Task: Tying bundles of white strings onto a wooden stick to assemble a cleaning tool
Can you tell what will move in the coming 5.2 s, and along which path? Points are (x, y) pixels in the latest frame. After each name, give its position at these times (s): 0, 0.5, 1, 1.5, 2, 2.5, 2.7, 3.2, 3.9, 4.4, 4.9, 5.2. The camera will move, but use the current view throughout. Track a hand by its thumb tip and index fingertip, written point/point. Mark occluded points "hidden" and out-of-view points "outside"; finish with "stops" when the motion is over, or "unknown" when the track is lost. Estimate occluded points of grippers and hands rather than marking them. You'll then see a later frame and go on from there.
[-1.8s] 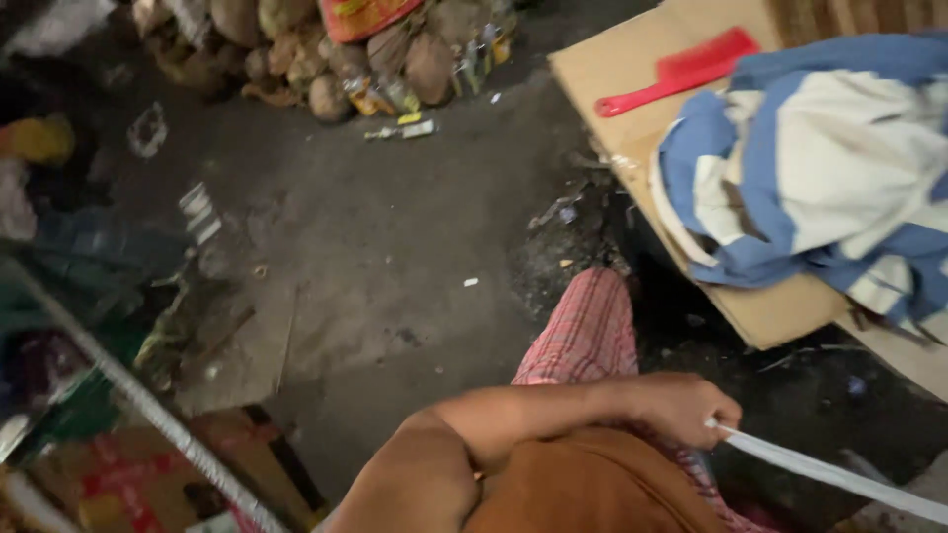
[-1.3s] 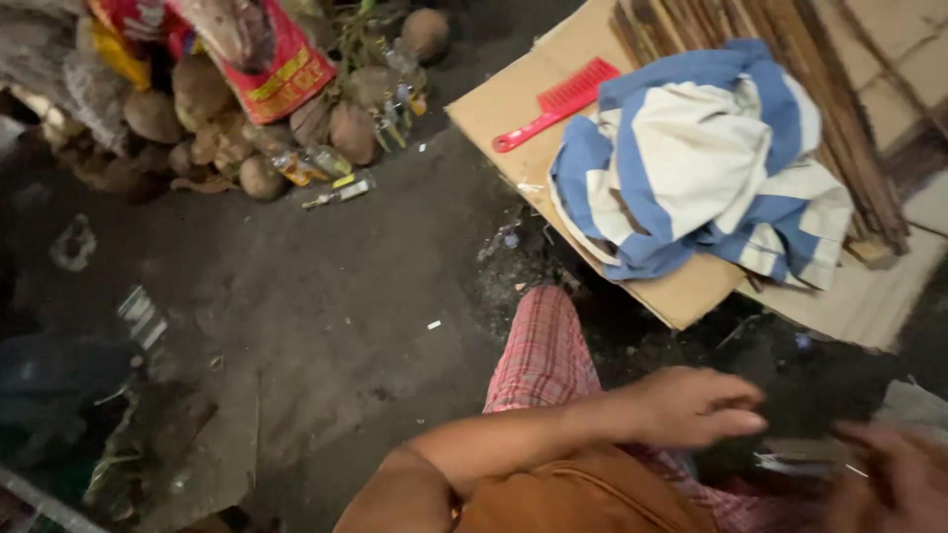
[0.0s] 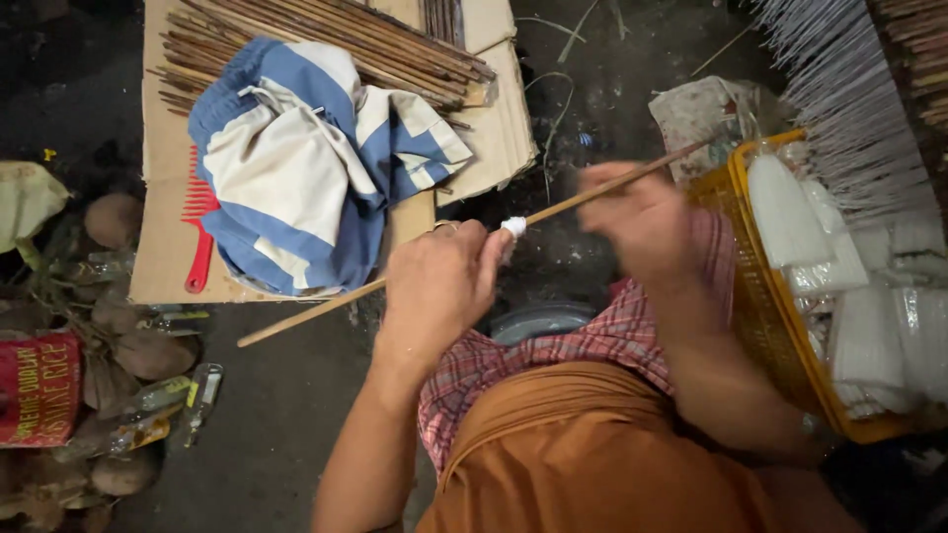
long wooden stick: (474, 241) (473, 241) (480, 230) (492, 229) (493, 228) (487, 230) (487, 232) (486, 234) (476, 238) (475, 237) (478, 240) (482, 244)
bundle of white strings: (514, 227) (505, 230) (507, 239) (510, 243) (509, 240) (511, 242) (509, 242) (509, 242) (499, 238) (506, 244) stops
left hand: (507, 239)/(474, 258) (486, 239)/(471, 256) (492, 225)/(462, 253) (503, 228)/(466, 260) (501, 228)/(468, 261) (497, 229)/(467, 263) (497, 230)/(467, 263) (498, 230)/(469, 263) (503, 228)/(465, 261) (503, 227)/(466, 259) (505, 231)/(468, 263) (497, 234)/(478, 260)
right hand: (606, 192)/(605, 170) (522, 225)/(509, 216) (532, 221)/(521, 220) (525, 233)/(518, 228) (530, 235)/(526, 221) (542, 213)/(535, 214) (527, 234)/(529, 216) (539, 217)/(532, 214) (535, 220)/(531, 219) (530, 237)/(532, 220) (527, 230)/(532, 228) (523, 239)/(525, 216)

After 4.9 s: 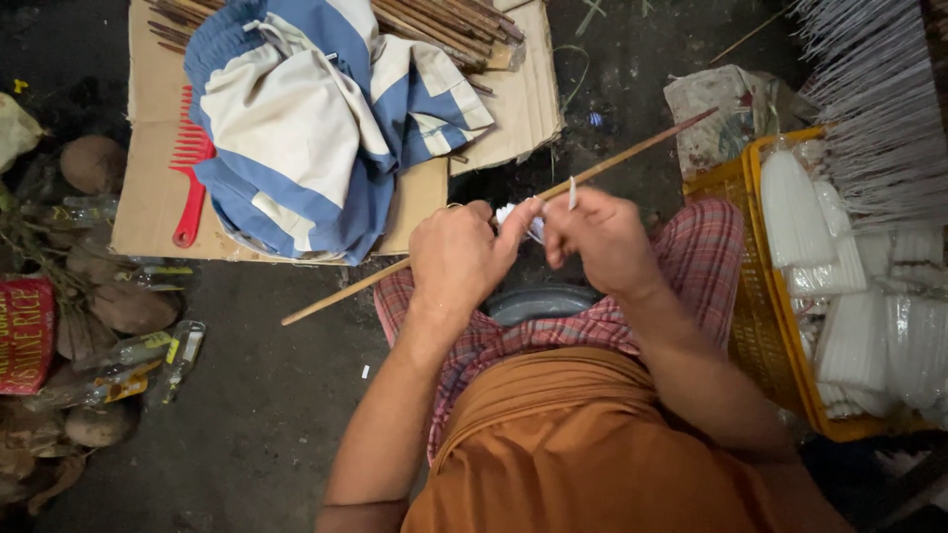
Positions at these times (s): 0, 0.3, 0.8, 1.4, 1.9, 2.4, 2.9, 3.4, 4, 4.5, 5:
long wooden stick: (501, 215) (502, 219) (505, 219) (505, 213) (491, 217) (484, 220) (487, 221) (501, 218) (499, 218) (499, 211) (473, 207)
bundle of white strings: (527, 221) (532, 225) (535, 225) (533, 220) (535, 214) (539, 219) (543, 215) (544, 229) (539, 219) (539, 221) (518, 227)
left hand: (532, 207)/(486, 238) (521, 209)/(495, 236) (521, 207)/(496, 239) (524, 205)/(491, 236) (511, 213)/(486, 233) (518, 211)/(484, 228) (517, 212)/(483, 232) (535, 212)/(495, 238) (529, 210)/(491, 236) (516, 208)/(484, 226) (503, 195)/(471, 225)
right hand: (550, 208)/(556, 207) (543, 218)/(546, 193) (543, 215)/(545, 216) (562, 199)/(553, 205) (593, 182)/(584, 188) (609, 179)/(594, 182) (629, 168)/(617, 171) (645, 202)/(633, 210) (634, 197)/(620, 201) (683, 176)/(674, 177) (622, 220)/(617, 231)

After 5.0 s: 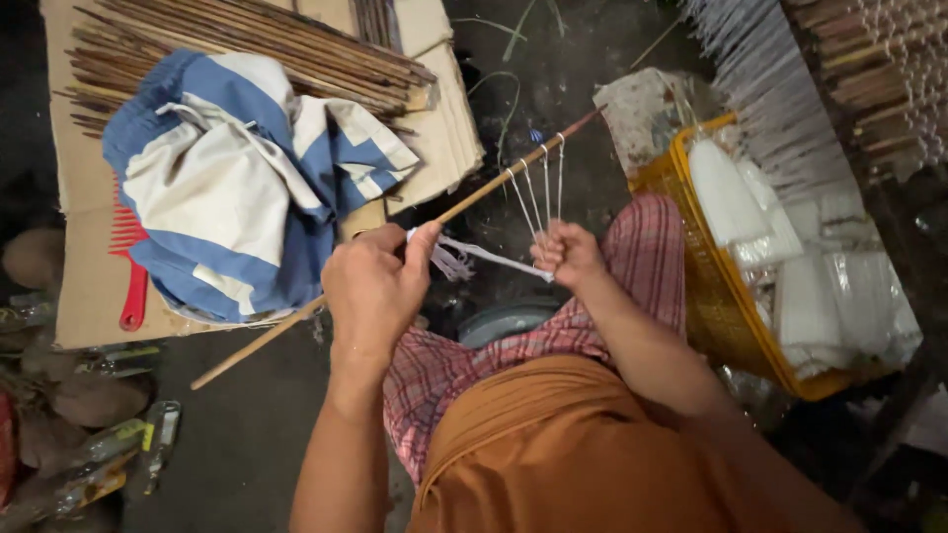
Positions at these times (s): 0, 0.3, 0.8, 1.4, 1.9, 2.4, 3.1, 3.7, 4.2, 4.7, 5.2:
long wooden stick: (406, 243) (406, 242) (403, 225) (426, 238) (437, 239) (454, 240) (484, 212) (490, 210) (490, 211) (494, 213) (486, 216)
bundle of white strings: (462, 252) (471, 245) (456, 236) (467, 237) (473, 239) stops
left hand: (432, 227)/(409, 260) (440, 221)/(416, 254) (431, 204)/(411, 236) (453, 221)/(434, 247) (469, 222)/(448, 246) (478, 225)/(458, 249) (460, 227)/(439, 262) (464, 229)/(438, 261) (465, 228)/(440, 263) (461, 229)/(442, 262) (469, 232)/(433, 264)
right hand: (564, 227)/(562, 238) (569, 223)/(568, 236) (566, 216)/(565, 230) (558, 179)/(572, 134) (576, 181)/(589, 130) (524, 199)/(517, 197) (495, 232)/(488, 219) (490, 226)/(487, 217) (512, 209)/(506, 195) (485, 234)/(486, 227) (503, 213)/(503, 219)

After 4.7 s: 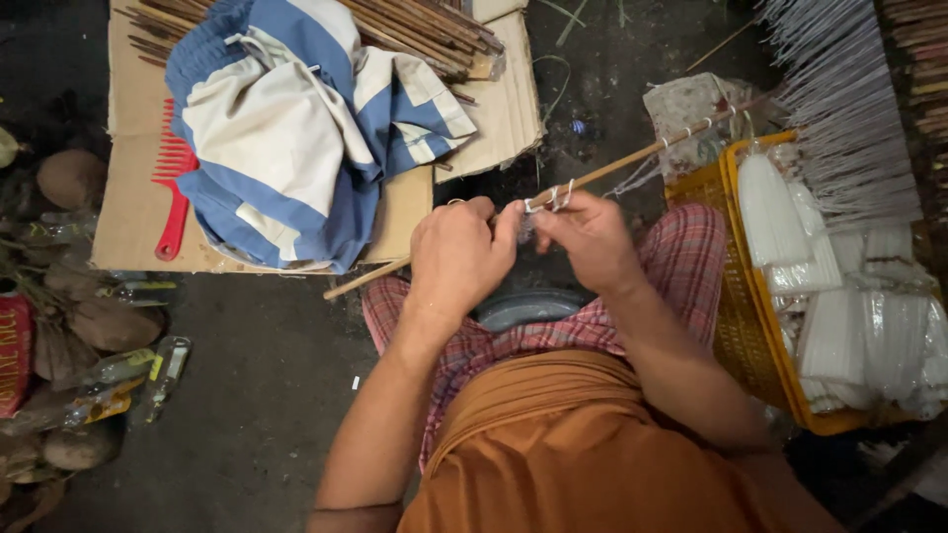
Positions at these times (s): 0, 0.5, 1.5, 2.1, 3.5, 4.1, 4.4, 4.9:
long wooden stick: (552, 192) (546, 194) (548, 189) (549, 190) (545, 190) (539, 190) (528, 196) (532, 201)
right hand: (534, 214)/(536, 207) (556, 195)/(555, 202) (552, 194)/(546, 204) (550, 204)/(544, 206) (546, 205)/(554, 206) (576, 192)/(572, 187) (591, 180)/(584, 180) (606, 177)/(600, 176)

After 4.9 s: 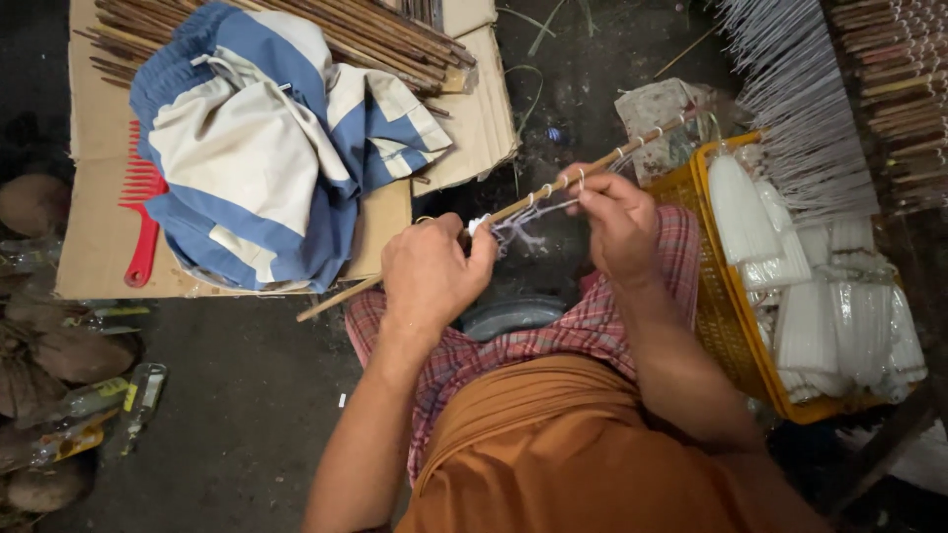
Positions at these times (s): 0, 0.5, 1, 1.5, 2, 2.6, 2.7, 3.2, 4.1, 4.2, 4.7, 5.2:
long wooden stick: (510, 210) (525, 208) (506, 214) (476, 195) (516, 190) (580, 160) (579, 165) (591, 153) (578, 159) (570, 172) stops
bundle of white strings: (510, 227) (515, 238) (544, 203) (530, 143) (508, 205) (498, 219) (500, 213) (499, 223) (500, 227) (500, 227) (494, 223) (470, 225)
left hand: (487, 225)/(459, 248) (500, 224)/(468, 248) (491, 215)/(475, 247) (494, 196)/(499, 192) (516, 211)/(494, 216) (491, 211)/(452, 240) (496, 210)/(456, 243) (485, 212)/(460, 242) (502, 218)/(452, 242) (508, 219)/(452, 243) (503, 213)/(448, 245) (500, 216)/(447, 247)
right hand: (581, 183)/(575, 182) (610, 201)/(605, 207) (639, 188)/(635, 194) (599, 203)/(611, 224) (564, 210)/(566, 206) (557, 169)/(551, 170) (523, 197)/(524, 182) (504, 221)/(505, 209) (543, 192)/(531, 202) (536, 199)/(525, 208) (555, 186)/(546, 193) (526, 223)/(518, 220)

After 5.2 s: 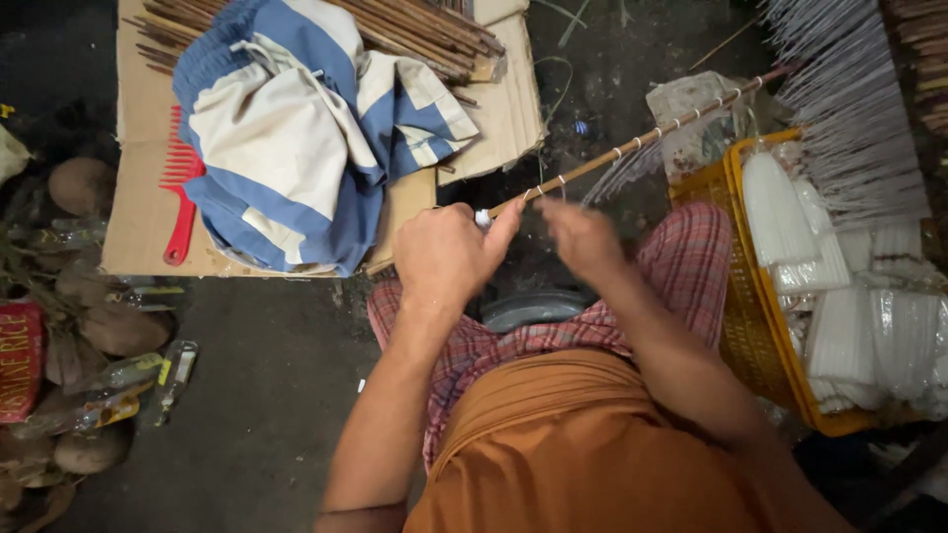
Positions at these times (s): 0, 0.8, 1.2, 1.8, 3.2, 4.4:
long wooden stick: (590, 166) (608, 174) (609, 174) (608, 175) (627, 178) (621, 126)
bundle of white strings: (492, 216) (517, 228) (526, 222) (529, 223) (533, 227) (552, 172)
left hand: (522, 208)/(467, 237) (507, 212)/(485, 238) (505, 210)/(487, 240) (514, 216)/(486, 243) (521, 218)/(490, 241) (507, 188)/(480, 206)
right hand: (548, 217)/(540, 213) (521, 226)/(517, 195) (517, 231)/(512, 213) (539, 222)/(540, 216) (620, 208)/(605, 221) (574, 226)/(569, 233)

